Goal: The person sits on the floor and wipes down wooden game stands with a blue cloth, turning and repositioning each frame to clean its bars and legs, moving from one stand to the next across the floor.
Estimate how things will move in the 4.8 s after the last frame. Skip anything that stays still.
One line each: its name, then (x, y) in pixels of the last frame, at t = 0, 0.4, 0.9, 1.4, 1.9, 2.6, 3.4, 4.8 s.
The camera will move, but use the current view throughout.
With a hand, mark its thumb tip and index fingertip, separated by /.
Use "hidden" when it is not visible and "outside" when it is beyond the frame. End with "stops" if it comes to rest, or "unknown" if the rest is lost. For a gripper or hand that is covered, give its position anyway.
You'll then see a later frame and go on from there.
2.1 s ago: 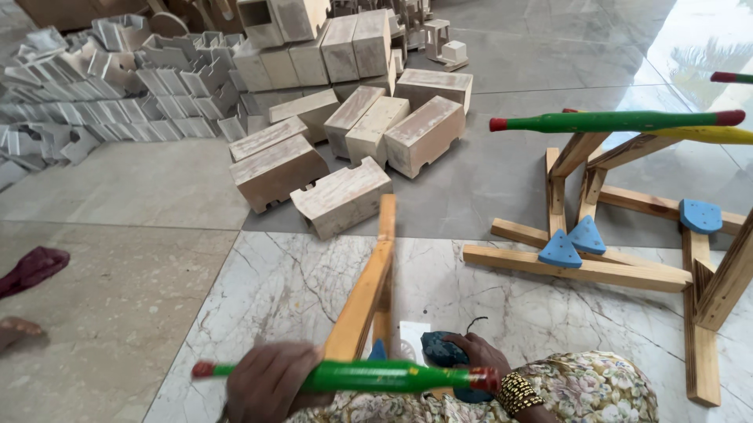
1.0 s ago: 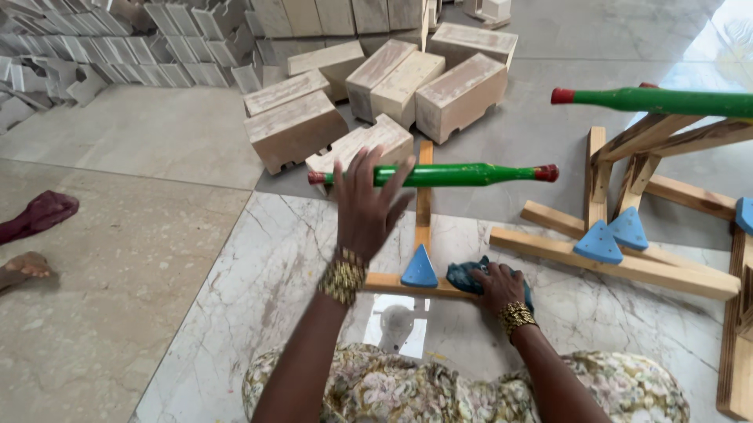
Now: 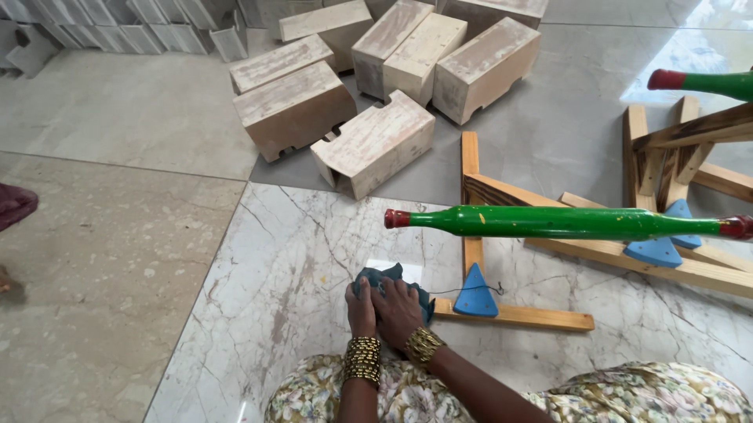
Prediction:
wooden stand with green handlebar: (506, 211) (506, 211) (488, 224) (496, 229) (486, 217) (430, 225) (368, 257) (426, 256)
dark blue cloth: (391, 289) (506, 335) (491, 313) (448, 282) (542, 327) (471, 367) (415, 240) (516, 165)
left hand: (365, 267)/(349, 273) (404, 282)/(375, 267) (459, 343)/(439, 290) (460, 322)/(443, 304) (454, 320)/(441, 294) (431, 291)/(395, 270) (447, 306)/(417, 281) (454, 318)/(417, 269)
right hand: (374, 313)/(363, 282) (535, 343)/(505, 315) (500, 306)/(482, 275) (462, 282)/(444, 263) (571, 344)/(542, 332) (479, 387)/(456, 367) (434, 278)/(414, 229) (525, 192)/(511, 162)

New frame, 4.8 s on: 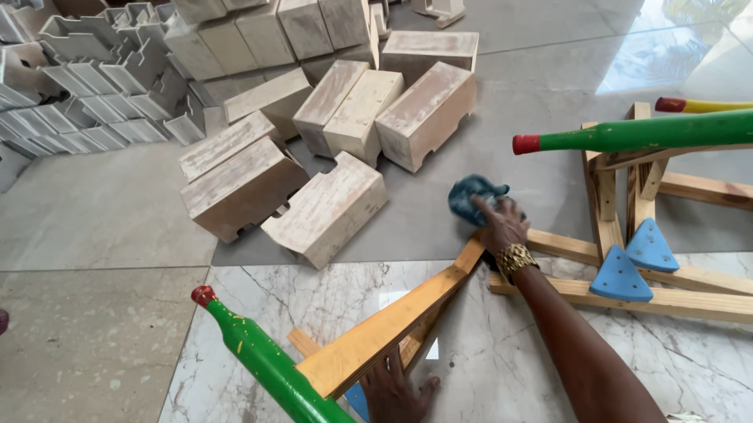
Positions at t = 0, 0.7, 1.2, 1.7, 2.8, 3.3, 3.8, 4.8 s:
wooden stand with green handlebar: (382, 329) (379, 316) (385, 299) (391, 296) (389, 304) (356, 297) (390, 294) (391, 272)
dark blue cloth: (475, 202) (445, 335) (392, 327) (419, 348) outside (431, 406) (235, 213) (475, 404)
left hand: (438, 380)/(390, 331) (433, 365)/(396, 327) (368, 352)/(318, 356) (384, 354)/(339, 339) (256, 418)/(260, 377) (432, 416)/(417, 374) (259, 229)/(222, 210) (471, 409)/(460, 366)
right hand: (490, 228)/(469, 200) (450, 322)/(454, 276) (396, 333)/(391, 303) (403, 361)/(387, 320) (476, 372)/(466, 356) (463, 389)/(466, 344) outside outside/(472, 389)

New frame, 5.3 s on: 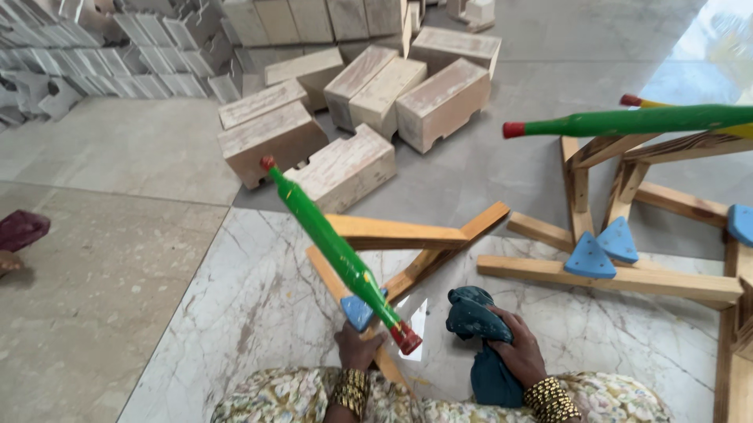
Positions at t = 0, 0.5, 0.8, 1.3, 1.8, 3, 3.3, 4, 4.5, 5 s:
wooden stand with green handlebar: (382, 233) (371, 206) (357, 207) (320, 216) (322, 216) (322, 216) (327, 216) (283, 296) (303, 274) (313, 278)
dark blue cloth: (482, 335) (477, 344) (475, 344) (467, 339) (470, 338) (449, 345) (445, 346) (227, 234) (393, 292) (481, 313)
left hand: (393, 328)/(354, 307) (382, 329)/(332, 296) (342, 326)/(311, 292) (310, 312)/(282, 289) (403, 339)/(387, 343) (305, 251)/(300, 262) (281, 186)/(295, 182) (290, 278)/(302, 250) (311, 292)/(327, 256) (322, 277)/(336, 274)
right hand: (487, 339)/(488, 302) (486, 354)/(477, 318) (485, 355)/(476, 318) (477, 349)/(467, 313) (477, 344)/(468, 309) (461, 385)/(442, 329) (463, 380)/(440, 338) (265, 286)/(228, 223) (402, 317)/(392, 271) (485, 323)/(475, 282)

